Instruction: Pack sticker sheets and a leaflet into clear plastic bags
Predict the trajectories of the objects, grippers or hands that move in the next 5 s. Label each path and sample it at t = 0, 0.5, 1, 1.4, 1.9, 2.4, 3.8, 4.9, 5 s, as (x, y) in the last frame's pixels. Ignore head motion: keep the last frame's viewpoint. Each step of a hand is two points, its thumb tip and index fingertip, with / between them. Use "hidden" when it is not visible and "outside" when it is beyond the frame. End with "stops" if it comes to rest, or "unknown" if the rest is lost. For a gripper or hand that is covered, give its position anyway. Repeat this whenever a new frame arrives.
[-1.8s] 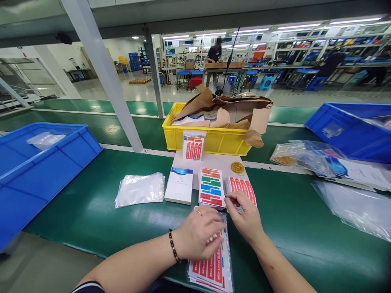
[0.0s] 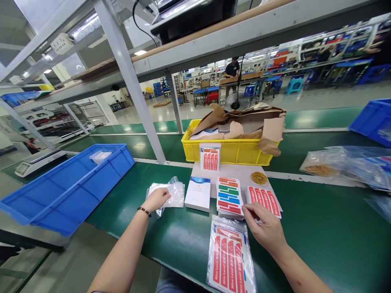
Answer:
clear plastic bag: (167, 195) (225, 227) (212, 225) (216, 232) (223, 240) (220, 241) (234, 248) (240, 251) (243, 252)
white and blue leaflet: (198, 192) (198, 192) (198, 192) (198, 192) (198, 192) (198, 192) (203, 188) (233, 234) (233, 234)
left hand: (171, 195)/(169, 199) (228, 217)/(223, 223) (228, 214)/(226, 223) (225, 219)/(223, 227) (229, 226)/(222, 233) (221, 214)/(219, 224) (226, 225)/(237, 235) (228, 225)/(238, 224) (228, 225)/(237, 224)
right hand: (244, 211)/(242, 212) (234, 219)/(226, 208) (230, 218)/(228, 225) (229, 219)/(233, 229) (227, 225)/(238, 239) (228, 228)/(224, 221) (214, 194)/(207, 190) (236, 191)/(239, 183) (236, 191)/(239, 184)

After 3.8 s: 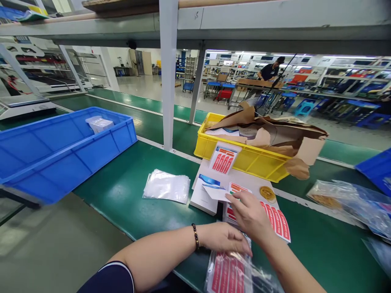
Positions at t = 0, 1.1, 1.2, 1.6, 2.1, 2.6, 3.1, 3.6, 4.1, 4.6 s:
clear plastic bag: (252, 273) (259, 278) (260, 279) (265, 283) (270, 285) (270, 287) (269, 286) (262, 280) (244, 273) (252, 280)
white and blue leaflet: (216, 192) (245, 253) (245, 252) (240, 245) (238, 246) (237, 245) (236, 244) hidden hidden hidden
multicolored sticker sheet: (237, 198) (240, 203) (240, 202) (265, 201) (241, 240) (239, 240) (239, 238) (237, 234) (241, 231) hidden
red sticker sheet: (276, 221) (276, 221) (276, 221) (276, 221) (276, 221) (277, 222) (276, 221) (271, 220) (236, 231) (242, 242)
left hand: (250, 248)/(251, 256) (248, 246)/(253, 244) (248, 245)/(252, 243) (242, 230)/(246, 235) (243, 231)/(245, 231) (240, 228)/(243, 228) (240, 228)/(242, 228) (238, 222)/(242, 225) (239, 222)/(243, 223) (248, 239)/(251, 238)
right hand: (233, 204)/(225, 197) (247, 202)/(251, 195) (247, 203)/(252, 196) (282, 195)/(274, 197) (278, 220)/(272, 219) (280, 235)/(275, 227) (287, 238)/(277, 229) (283, 235)/(274, 226) (248, 254)/(238, 252) (261, 228)/(256, 223)

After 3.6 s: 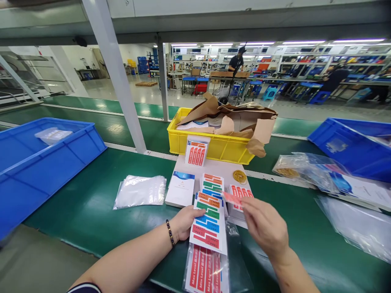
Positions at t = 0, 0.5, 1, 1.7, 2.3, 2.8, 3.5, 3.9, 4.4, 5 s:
clear plastic bag: (230, 259) (213, 259) (219, 263) (197, 257) (211, 248) (207, 249) (209, 253) (209, 254) (206, 259) (206, 259)
red sticker sheet: (236, 200) (206, 218) (212, 228) (222, 214) (210, 250) (207, 252) (211, 257) (211, 260) (207, 260) (207, 260)
clear plastic bag: hidden hidden hidden hidden hidden hidden hidden hidden (143, 190) (191, 219)
left hand: (208, 210)/(213, 211) (207, 210)/(213, 209) (214, 224)/(220, 222) (212, 225)/(214, 227) (212, 218)/(210, 212) (212, 217)/(209, 220) (231, 284)/(243, 251) outside/(242, 256) (151, 194)/(146, 194) (191, 215)/(189, 218)
right hand: (245, 212)/(237, 205) (216, 238)/(208, 239) (225, 210)/(224, 207) (234, 203)/(235, 195) (221, 221)/(215, 218) (216, 218)/(219, 224) (228, 208)/(225, 203) (229, 209)/(226, 207) (229, 208)/(228, 205) (204, 221)/(200, 204)

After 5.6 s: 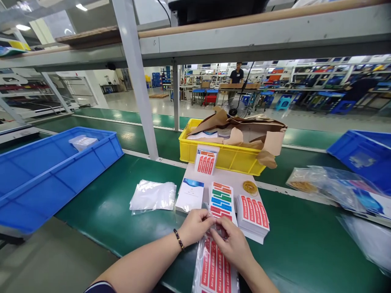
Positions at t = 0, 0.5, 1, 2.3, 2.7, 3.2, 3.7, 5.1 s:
clear plastic bag: (211, 238) (211, 245) (199, 252) (221, 250) (227, 251) (231, 265) (240, 269) (244, 269)
white and blue leaflet: (190, 195) (190, 195) (190, 195) (211, 213) (218, 235) (218, 238) (217, 240) (216, 245)
multicolored sticker sheet: (222, 201) (222, 201) (222, 201) (222, 201) (221, 194) (228, 191) (238, 207) (216, 240)
left hand: (215, 219)/(213, 226) (211, 226)/(208, 236) (211, 222)/(215, 218) (203, 205)/(220, 218) (213, 225)/(222, 224) (214, 234)/(222, 232) (210, 211)/(223, 223) (216, 226)/(223, 228)
right hand: (213, 229)/(211, 224) (221, 221)/(223, 232) (219, 229)/(214, 233) (227, 228)/(216, 224) (227, 191)/(229, 184) (241, 182)/(240, 187) (249, 191)/(247, 195) (247, 211)/(255, 220)

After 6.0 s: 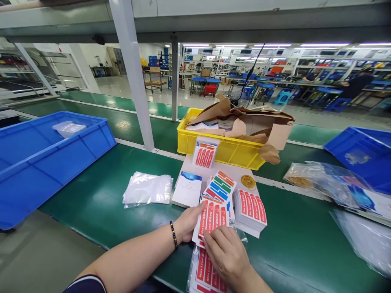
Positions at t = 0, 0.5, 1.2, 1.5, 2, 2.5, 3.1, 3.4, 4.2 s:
clear plastic bag: (235, 236) (227, 260) (197, 258) (209, 259) (214, 257) (213, 260) (212, 260) (211, 262) (213, 267)
red sticker sheet: (213, 222) (218, 231) (228, 217) (208, 261) (214, 258) (213, 264) (213, 264) (211, 266) (214, 268)
left hand: (206, 202)/(219, 211) (215, 223)/(222, 223) (214, 226)/(216, 227) (214, 221)/(215, 222) (214, 221)/(211, 222) (218, 227)/(217, 230) (201, 201)/(206, 200) (200, 204)/(205, 202) (152, 190)/(151, 196)
right hand: (207, 242)/(201, 235) (233, 218)/(227, 211) (240, 213)/(238, 201) (229, 228)/(226, 233) (225, 228)/(221, 219) (219, 227)/(221, 235) (202, 264)/(197, 231) (191, 262)/(196, 225) (215, 223)/(209, 220)

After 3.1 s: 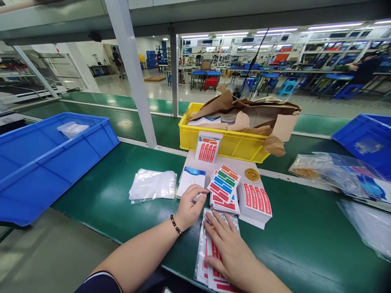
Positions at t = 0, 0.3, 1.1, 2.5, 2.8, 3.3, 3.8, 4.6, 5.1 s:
clear plastic bag: (218, 250) (217, 253) (219, 259) stops
clear plastic bag: hidden hidden (154, 185) (211, 233) (210, 232) (220, 246) (214, 259) (242, 240) (245, 236)
white and blue leaflet: (191, 181) (191, 181) (191, 181) (191, 181) (191, 181) (191, 181) (189, 184) (225, 230) (222, 227)
multicolored sticker sheet: (224, 183) (224, 183) (224, 183) (224, 183) (224, 183) (224, 183) (224, 183) (224, 182) (245, 190)
left hand: (205, 195)/(210, 193) (204, 197)/(210, 195) (157, 186)/(156, 191) (217, 220)/(213, 228) (212, 204)/(209, 212) (215, 222)/(213, 224) (223, 260)/(219, 260) (221, 217)/(229, 213) (217, 204)/(228, 211)
right hand: (208, 254)/(202, 223) (198, 252)/(201, 218) (220, 215)/(214, 213) (227, 212)/(228, 222) (218, 220)/(215, 210) (233, 230)/(243, 239) (193, 201)/(189, 193) (236, 177)/(238, 172) (259, 179)/(251, 176)

